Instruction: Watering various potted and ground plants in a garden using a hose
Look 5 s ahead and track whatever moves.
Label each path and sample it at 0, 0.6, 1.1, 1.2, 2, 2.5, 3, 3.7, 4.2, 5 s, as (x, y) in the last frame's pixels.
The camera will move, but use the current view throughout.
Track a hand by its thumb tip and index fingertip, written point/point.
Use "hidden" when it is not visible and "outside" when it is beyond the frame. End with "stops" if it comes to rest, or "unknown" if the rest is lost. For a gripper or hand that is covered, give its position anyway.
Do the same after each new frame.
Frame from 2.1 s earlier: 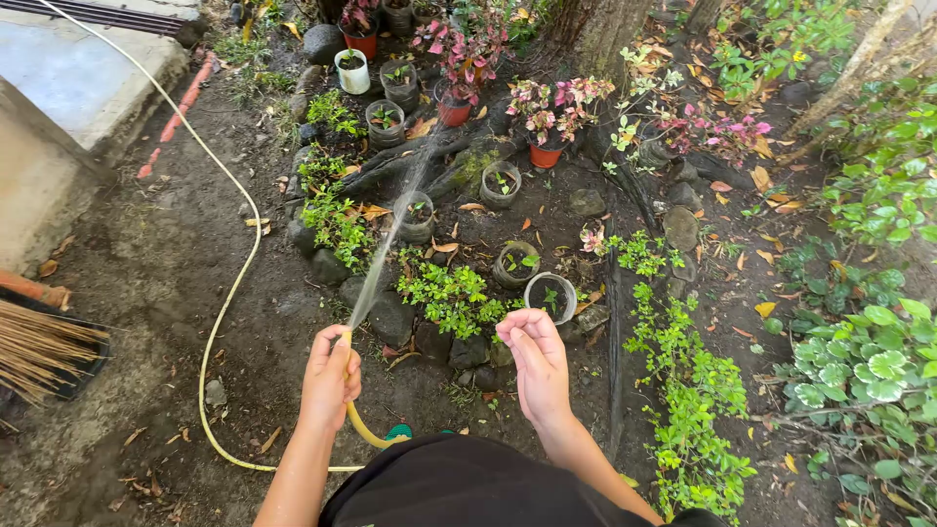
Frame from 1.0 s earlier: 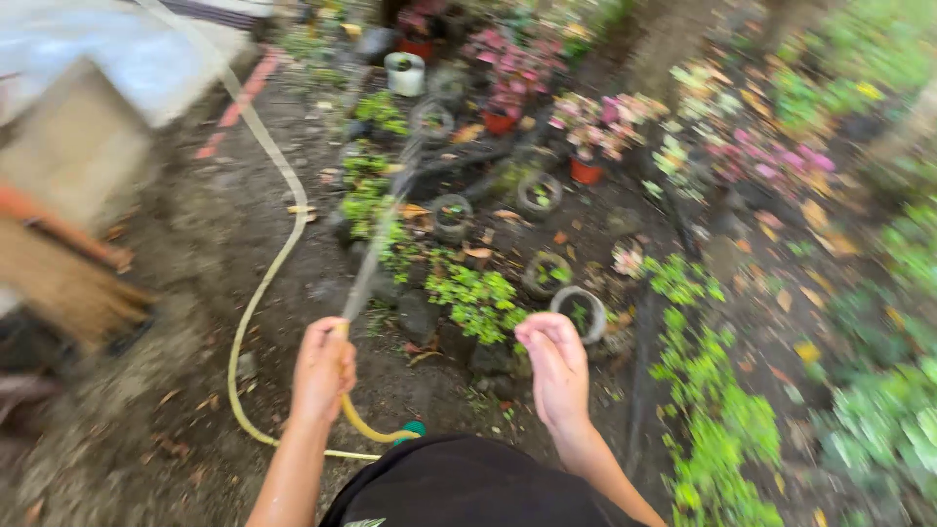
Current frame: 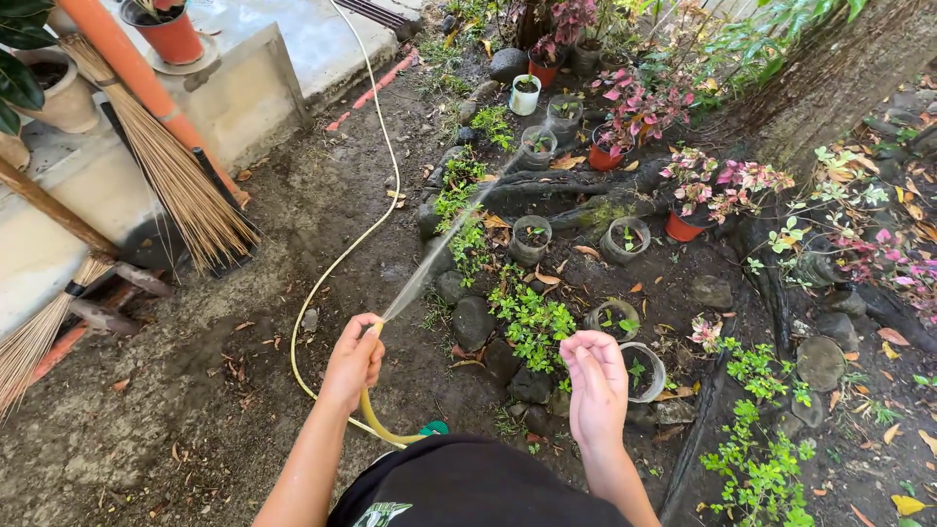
yellow garden hose: (369, 414) (373, 416) (382, 419) (386, 417) (395, 423) (334, 365) (272, 339) (276, 331) (265, 339) (250, 339)
left hand: (376, 331)/(385, 323) (379, 335)/(385, 327) (383, 336)/(390, 327) (386, 335)/(392, 326) (384, 337)/(390, 330) (328, 283)/(331, 273) (276, 252)/(280, 242) (278, 243)/(279, 234) (250, 248)/(250, 240) (235, 236)/(236, 227)
right hand: (581, 350)/(580, 338) (587, 359)/(585, 345) (607, 371)/(603, 357) (612, 375)/(609, 362) (636, 399)/(634, 382) (554, 412)/(553, 397) (492, 430)/(497, 415) (491, 459)/(497, 445) (514, 474)/(520, 462) (511, 447)/(515, 433)

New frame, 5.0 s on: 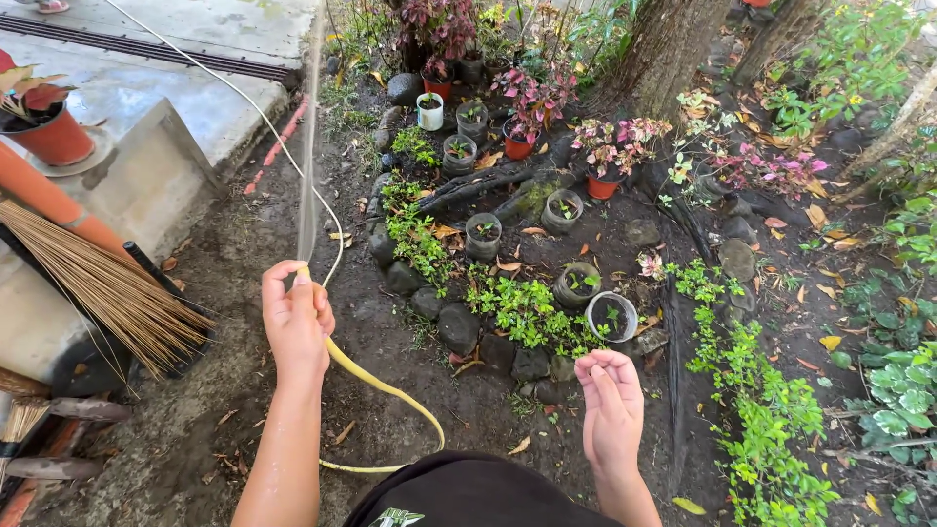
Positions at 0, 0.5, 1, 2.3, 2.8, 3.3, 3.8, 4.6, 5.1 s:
yellow garden hose: (347, 365) (340, 363) (380, 391) (470, 401) (454, 419) (456, 425) (474, 476) outside outside
left hand: (303, 277)/(303, 268) (301, 277)/(301, 269) (393, 301)/(398, 294) (490, 324)/(496, 319) (467, 344)/(472, 339) (468, 352)/(474, 344) (500, 397)/(506, 393) (546, 521)/(551, 515) (473, 523)/(478, 516)
right hand: (598, 369)/(596, 356) (603, 378)/(602, 367) (619, 393)/(617, 378) (696, 487)/(697, 471) (674, 464)/(675, 451) (661, 466)/(661, 451) (692, 513)/(692, 496) outside outside

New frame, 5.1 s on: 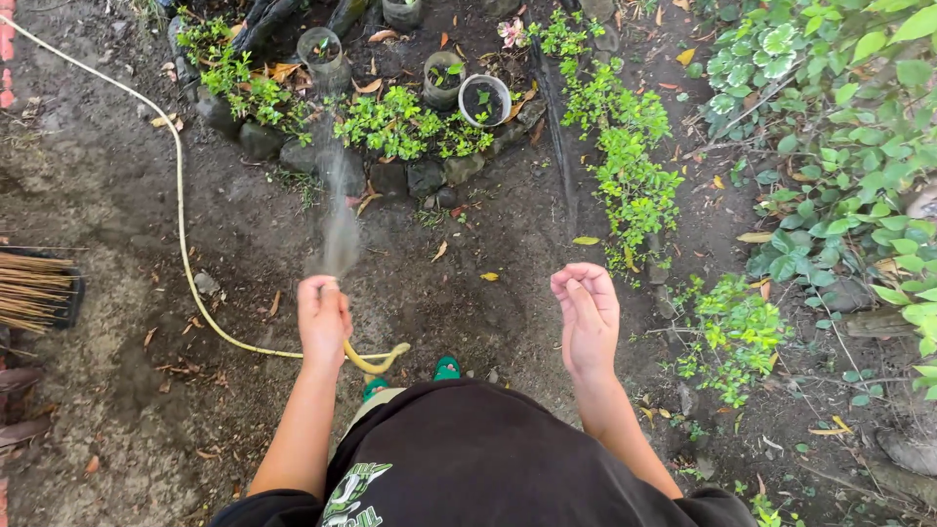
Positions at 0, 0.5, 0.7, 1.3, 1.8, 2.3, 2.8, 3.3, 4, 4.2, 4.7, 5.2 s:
yellow garden hose: (360, 362) (327, 387) (276, 389) (246, 407) (315, 412) (376, 453) (418, 508) outside (415, 482) (416, 482) (408, 494) (403, 494)
left hand: (329, 285)/(333, 278) (325, 309)/(329, 303) (239, 314)/(242, 311) (229, 325)/(231, 323) (336, 326)/(343, 321) (403, 363)/(410, 358) (445, 417)/(453, 414) (443, 437)/(452, 436) (454, 387)/(460, 387) (458, 388)/(463, 386) (459, 387)/(464, 386) (443, 386)/(447, 382)
right hand: (572, 282)/(570, 268) (508, 333)/(506, 321) (490, 355)/(490, 343) (455, 410)/(456, 393) (491, 464)/(492, 447) outside outside outside outside outside outside outside

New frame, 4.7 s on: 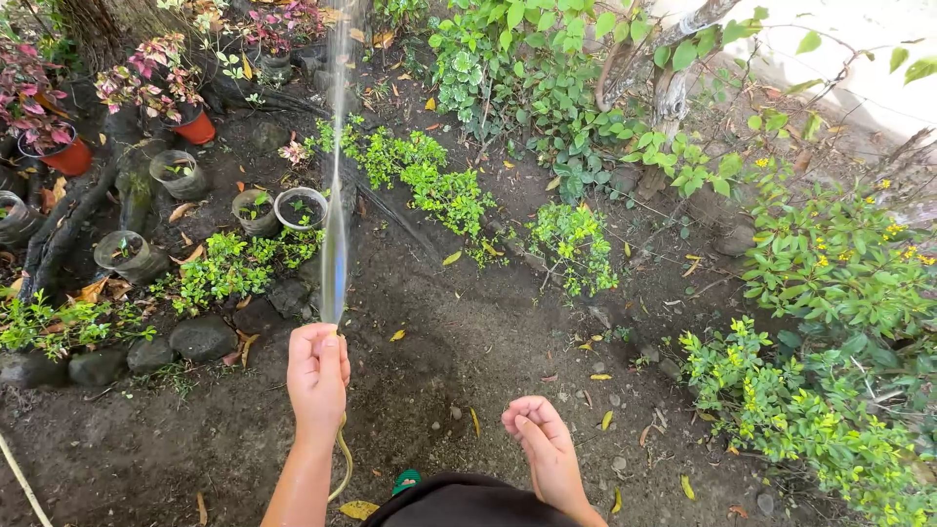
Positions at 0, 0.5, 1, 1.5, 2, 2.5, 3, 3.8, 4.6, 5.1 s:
yellow garden hose: (344, 448) (336, 446) (328, 455) (343, 469) (346, 467) (356, 463) (377, 459) (386, 469) (391, 459) (412, 453)
left hand: (332, 340)/(334, 334) (314, 341)/(314, 335) (294, 348)/(295, 343) (332, 358)/(336, 353) (328, 363)/(331, 359) (361, 364)/(364, 356) (387, 362)/(391, 358) (427, 374)/(435, 376) (437, 376)/(447, 378) (464, 384)/(466, 385)
right hand: (519, 419)/(512, 409) (516, 412)/(508, 404) (513, 414)/(505, 407) (512, 422)/(505, 413) (513, 431)/(507, 421) (520, 439)/(513, 427) (532, 442)/(527, 432) (536, 441)/(530, 426) (542, 435)/(535, 422) (566, 440)/(561, 433)

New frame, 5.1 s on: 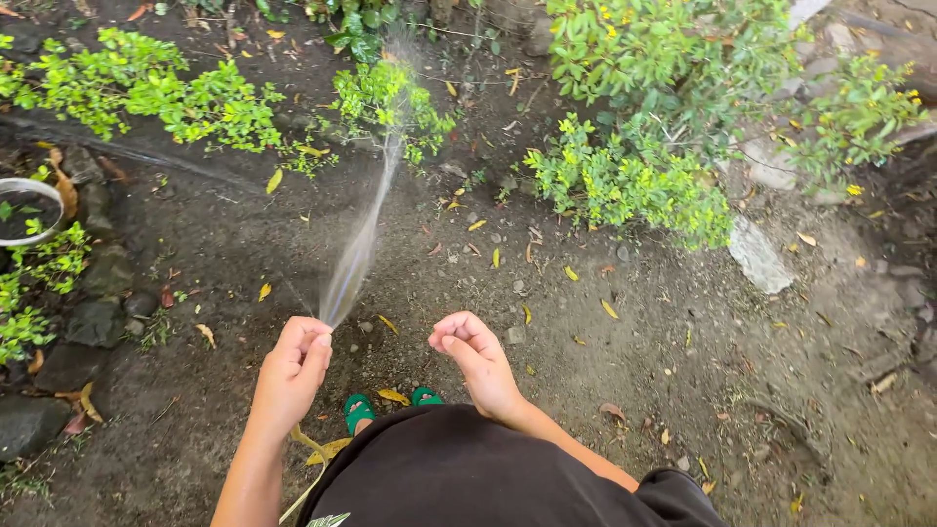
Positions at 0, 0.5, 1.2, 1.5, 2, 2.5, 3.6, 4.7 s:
yellow garden hose: (305, 439) (318, 430) (299, 431) (296, 434) (291, 436) (269, 426) (372, 182) hidden
left hand: (324, 341)/(328, 340) (351, 322)/(360, 320) (303, 318)/(313, 315) (274, 319)/(281, 311) (279, 325)/(289, 312) (258, 319)/(266, 314) (375, 115)/(374, 117) unknown
right hand: (446, 339)/(439, 335) (472, 338)/(463, 327) (463, 336)/(454, 325) (460, 334)/(451, 324) (456, 332)/(446, 323) (433, 322)/(423, 313) (533, 116)/(531, 115) outside

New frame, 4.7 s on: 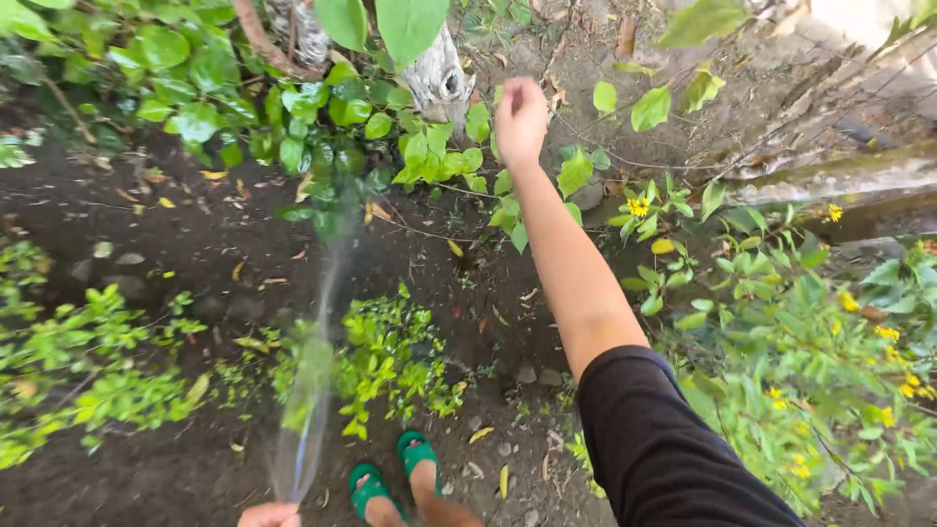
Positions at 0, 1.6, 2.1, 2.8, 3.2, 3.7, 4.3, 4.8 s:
yellow garden hose: hidden hidden (257, 526) outside outside outside outside outside
right hand: (509, 90)/(501, 92) (498, 61)/(510, 70) (443, 164)/(443, 169) (361, 206)/(348, 191) (407, 154)/(421, 115) (395, 135)/(389, 137) (383, 105)/(380, 114) (369, 171)/(377, 179)

